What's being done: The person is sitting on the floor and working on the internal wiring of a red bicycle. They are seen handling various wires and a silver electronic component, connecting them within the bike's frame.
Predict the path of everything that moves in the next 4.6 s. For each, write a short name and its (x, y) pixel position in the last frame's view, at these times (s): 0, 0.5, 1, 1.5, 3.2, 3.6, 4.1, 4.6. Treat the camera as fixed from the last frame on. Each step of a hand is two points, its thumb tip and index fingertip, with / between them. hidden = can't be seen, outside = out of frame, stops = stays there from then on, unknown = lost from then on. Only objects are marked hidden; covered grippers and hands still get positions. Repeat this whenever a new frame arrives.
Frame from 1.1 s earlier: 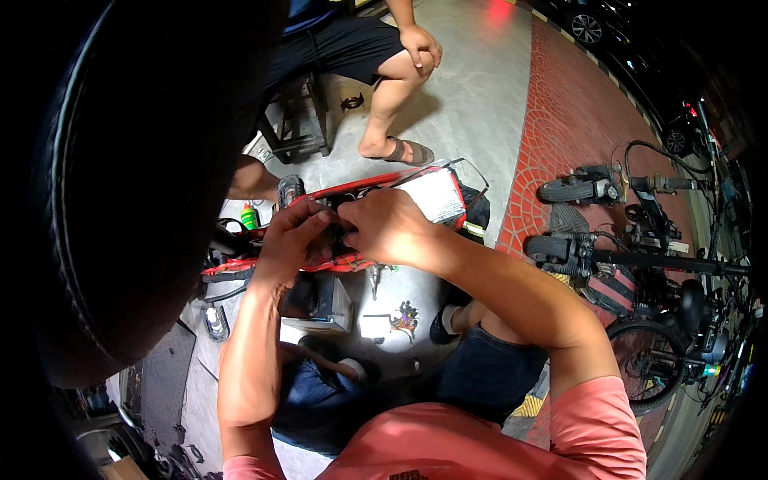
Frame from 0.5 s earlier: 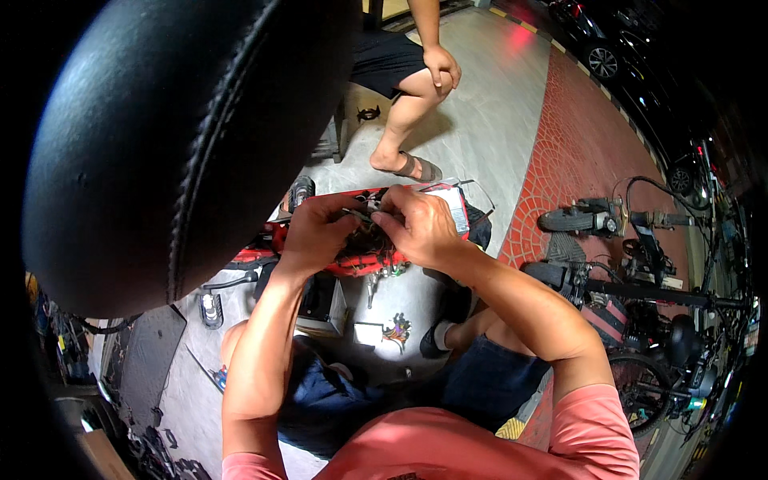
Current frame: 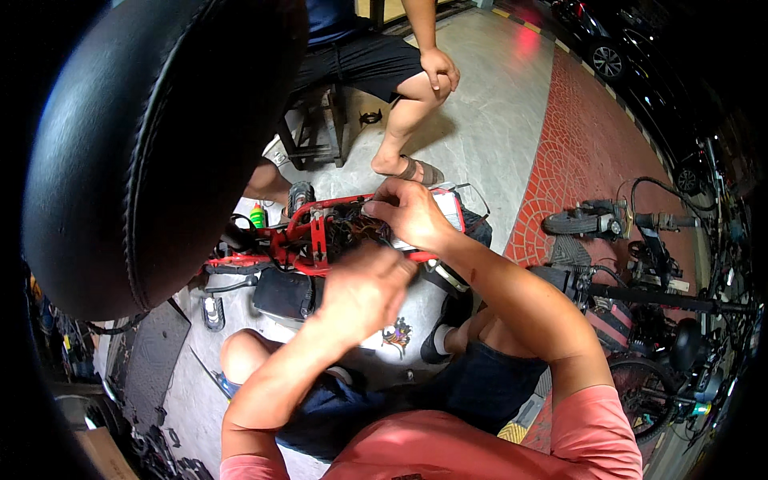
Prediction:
left hand: (397, 288)/(405, 270) (429, 337)/(448, 318) (342, 225)/(349, 212) (336, 223)/(338, 220) (342, 207)/(343, 213) (341, 206)/(350, 213) (357, 210)/(360, 220) (365, 211)/(369, 217)
right hand: (371, 207)/(379, 206) (359, 219)/(366, 223) (363, 213)/(367, 223) (352, 217)/(355, 222) (354, 228)/(358, 224) (362, 222)/(366, 207) (367, 221)/(383, 220) (364, 226)/(387, 233)

